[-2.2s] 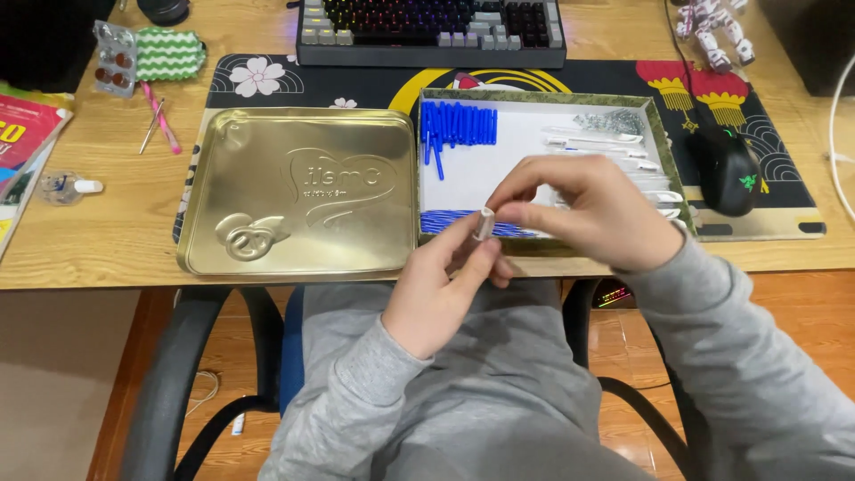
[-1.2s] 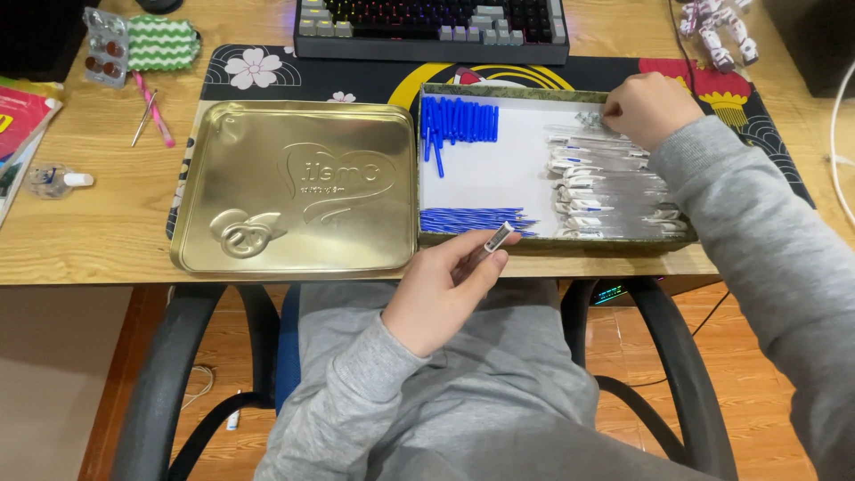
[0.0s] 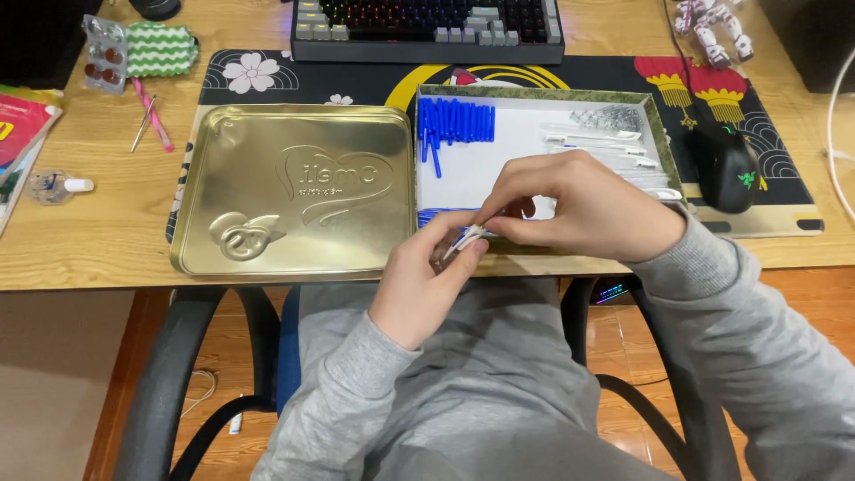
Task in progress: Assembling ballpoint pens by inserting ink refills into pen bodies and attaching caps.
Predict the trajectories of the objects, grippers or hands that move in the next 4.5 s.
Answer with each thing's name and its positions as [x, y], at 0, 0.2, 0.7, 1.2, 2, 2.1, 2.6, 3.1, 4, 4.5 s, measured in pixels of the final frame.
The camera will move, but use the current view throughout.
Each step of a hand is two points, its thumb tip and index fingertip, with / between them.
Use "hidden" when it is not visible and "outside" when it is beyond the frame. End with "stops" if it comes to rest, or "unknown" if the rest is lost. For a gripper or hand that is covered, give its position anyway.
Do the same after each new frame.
clear pen barrel with white clip: [460, 244] [456, 240] [449, 237] [447, 238] [453, 227] [453, 229] [446, 229] [409, 226] [425, 239] [409, 233]
thin blue ink refill: hidden hidden hidden hidden hidden hidden [458, 194] [479, 200] [496, 161] [491, 162]
left hand: [482, 245]/[485, 224] [474, 240]/[477, 220] [466, 239]/[468, 225] [468, 240]/[469, 221] [462, 232]/[467, 209] [462, 233]/[468, 210] [457, 232]/[464, 207] [436, 217]/[435, 212] [448, 226]/[460, 218] [436, 219]/[443, 213]
right hand: [489, 228]/[478, 225] [491, 225]/[481, 221] [482, 227]/[476, 220] [471, 218]/[476, 223] [471, 207]/[473, 204] [471, 207]/[473, 205] [474, 191]/[477, 196] [496, 193]/[486, 192] [484, 178]/[481, 154] [482, 172]/[475, 165]

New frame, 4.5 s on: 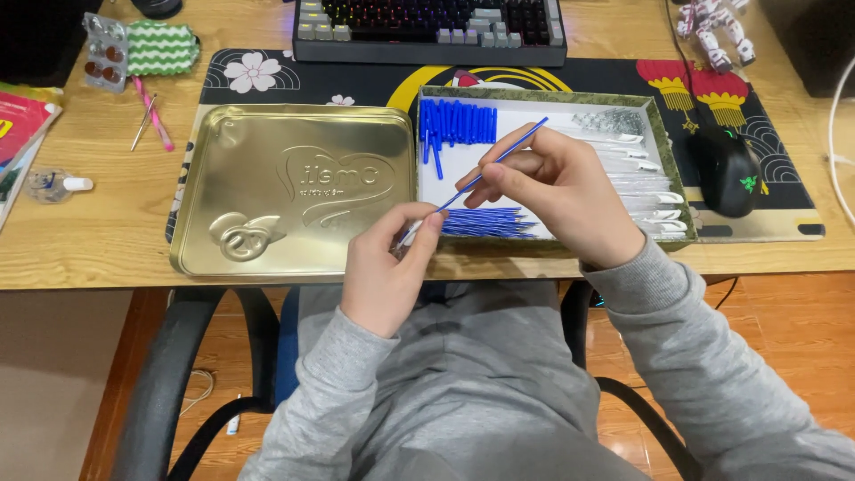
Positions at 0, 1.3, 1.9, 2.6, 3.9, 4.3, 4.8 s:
clear pen barrel with white clip: [409, 235] [416, 239] [401, 229] [414, 242] [424, 245] [422, 245] [445, 223]
short blue pen cap: hidden hidden [451, 176] [464, 206] [460, 208] [454, 221] [464, 203]
left hand: [435, 221]/[443, 215] [443, 227]/[444, 230] [427, 214]/[432, 213] [444, 225]/[450, 222] [451, 227]/[456, 224] [456, 230]/[461, 225] [457, 234]/[450, 214]
right hand: [483, 175]/[475, 167] [466, 126]/[460, 120] [472, 156]/[463, 148] [482, 186]/[473, 183] [476, 196]/[465, 188] [463, 223]/[450, 221] [472, 201]/[460, 202]

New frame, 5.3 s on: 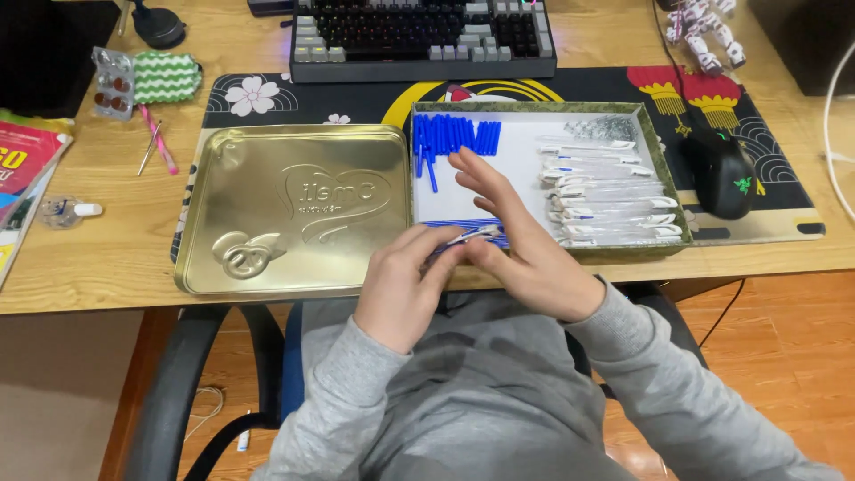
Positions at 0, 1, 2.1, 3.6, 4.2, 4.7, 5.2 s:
clear pen barrel with white clip: [470, 237] [487, 247] [504, 218] [240, 151] [210, 149] [207, 154] [209, 158]
left hand: [458, 248]/[465, 232] [472, 269]/[477, 268] [482, 244]/[494, 221] [241, 180]/[244, 171] [217, 179]/[216, 167] [213, 178]/[216, 163] [212, 174]/[205, 165]
right hand: [469, 241]/[464, 153] [453, 240]/[437, 245] [517, 202]/[480, 162] [534, 188]/[511, 178] [570, 160]/[554, 152] [585, 188]/[581, 177] [590, 181]/[586, 172]

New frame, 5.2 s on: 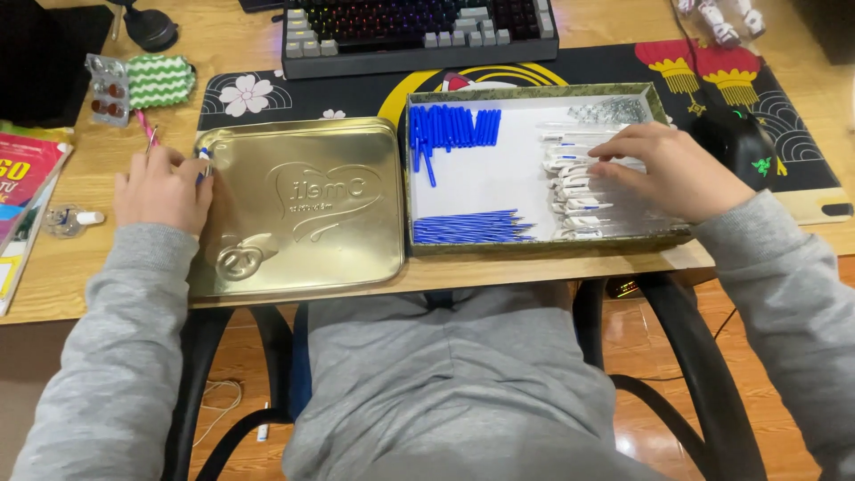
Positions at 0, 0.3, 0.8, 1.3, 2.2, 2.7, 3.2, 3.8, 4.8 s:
clear pen barrel with white clip: [203, 163] [200, 164] [191, 179] [180, 200] stops
clear pen barrel with white clip: hidden [600, 163] [592, 149] [425, 160] [438, 256] [438, 258] [440, 261] [444, 264] [448, 261]
left hand: [209, 178]/[202, 169] [207, 179]/[196, 168] [224, 160]/[223, 149] [445, 158]/[453, 125] [459, 257]/[463, 260] [454, 258]/[461, 260] [456, 262]/[464, 261] [464, 266]/[450, 287] [461, 261]/[475, 261]
right hand: [595, 171]/[591, 160] [598, 168]/[592, 163] [600, 149]/[599, 147] [458, 163]/[452, 153] [526, 136]/[520, 125] [456, 214]/[455, 206] [445, 225]/[443, 216] [610, 109]/[623, 127] [626, 86]/[611, 87]

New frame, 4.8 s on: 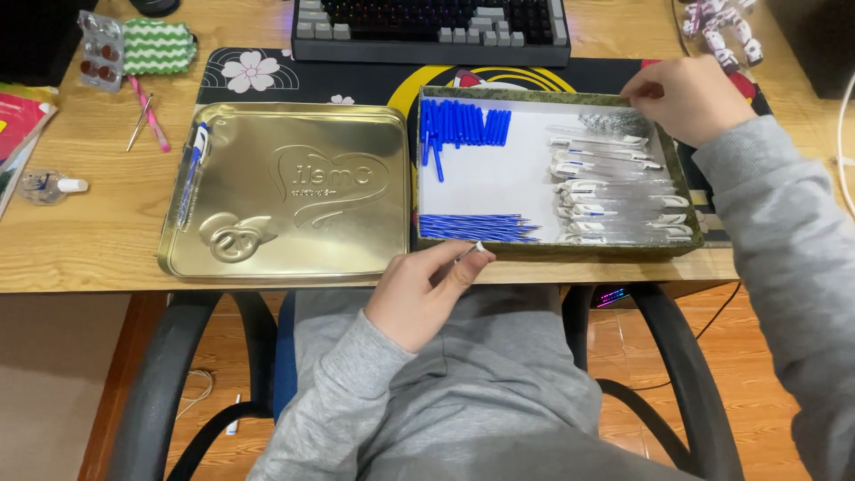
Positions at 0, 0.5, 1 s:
clear pen barrel with white clip: [466, 257] [455, 259] [436, 255]
small metal spring: [625, 102] [476, 247] [469, 237]
left hand: [483, 257]/[490, 259] [481, 260]/[481, 237] [464, 245]/[468, 240]
right hand: [640, 100]/[625, 99] [483, 247]/[472, 241] [479, 237]/[467, 231]

